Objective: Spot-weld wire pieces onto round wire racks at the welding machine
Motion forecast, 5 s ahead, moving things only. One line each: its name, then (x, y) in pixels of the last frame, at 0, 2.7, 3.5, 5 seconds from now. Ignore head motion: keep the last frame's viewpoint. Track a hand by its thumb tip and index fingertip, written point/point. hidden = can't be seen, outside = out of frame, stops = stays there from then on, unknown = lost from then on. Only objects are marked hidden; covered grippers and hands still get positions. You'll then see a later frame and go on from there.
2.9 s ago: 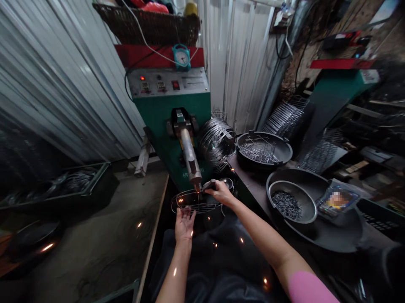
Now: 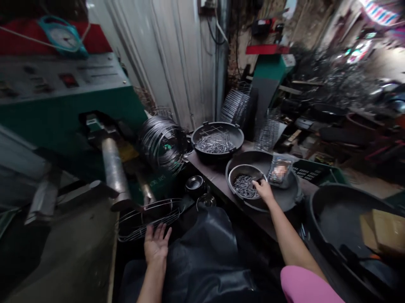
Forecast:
round wire rack: (149, 219) (154, 219) (154, 219) (158, 210)
phone in clear plastic bag: (280, 170) (208, 159) (211, 161) (212, 162)
left hand: (152, 226)/(153, 226) (141, 257)/(141, 246) (133, 255)/(141, 243) (150, 223)/(152, 222)
right hand: (253, 180)/(253, 180) (204, 157)/(213, 147) (202, 159)/(212, 148) (181, 205)/(177, 206)

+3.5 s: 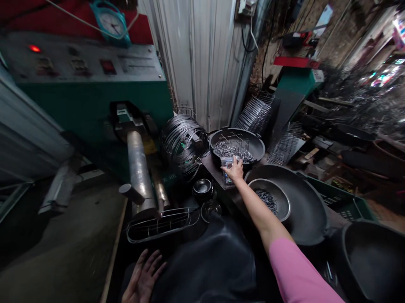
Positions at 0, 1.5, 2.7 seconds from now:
round wire rack: (162, 225) (168, 215) (202, 259)
left hand: (137, 266)/(146, 251) (162, 233)/(162, 231) outside
right hand: (221, 167)/(232, 157) (196, 217)/(191, 217) (228, 272)/(229, 266)

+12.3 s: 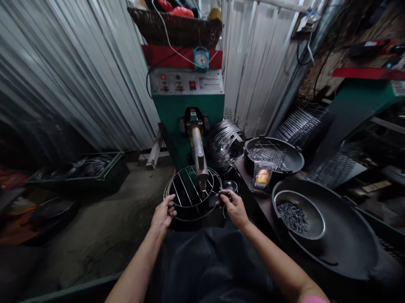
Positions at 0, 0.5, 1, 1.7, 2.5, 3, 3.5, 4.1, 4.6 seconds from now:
round wire rack: (193, 192) (192, 192) (190, 191) (187, 189) (186, 190) (187, 191) (183, 193) (190, 190) (190, 187)
right hand: (220, 197)/(218, 197) (211, 204)/(210, 205) (209, 201)/(208, 201) (207, 199)/(206, 199) (209, 195)/(208, 195) (241, 230)/(239, 226) (243, 235)/(241, 231) (207, 203)/(207, 203) (208, 199)/(207, 200)

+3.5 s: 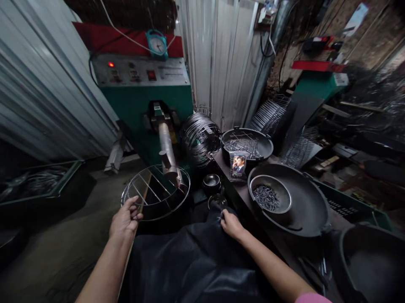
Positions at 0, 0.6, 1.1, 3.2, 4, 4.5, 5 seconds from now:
round wire rack: (156, 192) (163, 188) (163, 185) hidden (164, 187) (165, 183) (166, 182)
left hand: (141, 196)/(132, 204) (148, 192)/(138, 201) (147, 191)/(139, 199) unknown
right hand: (224, 221)/(222, 218) (183, 198)/(183, 198) (184, 194)/(183, 195) (222, 215)/(223, 214) (183, 199)/(183, 199) (182, 195)/(181, 196) (182, 191)/(181, 192)

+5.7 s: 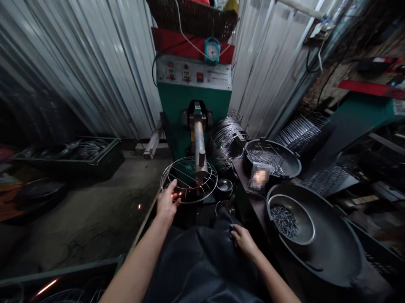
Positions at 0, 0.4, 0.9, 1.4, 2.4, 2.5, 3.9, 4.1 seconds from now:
left hand: (176, 179)/(171, 186) (176, 181)/(166, 185) (176, 185)/(167, 190) (179, 185)/(170, 189) (179, 183)/(170, 190) (178, 184)/(170, 191) (180, 190)/(164, 191) (181, 189)/(167, 191)
right hand: (231, 228)/(229, 227) (236, 230)/(235, 225) (210, 196)/(208, 195) (204, 195)/(203, 195) (203, 190)/(203, 191) (202, 190)/(202, 190) (222, 205)/(222, 206) (207, 198)/(205, 196)

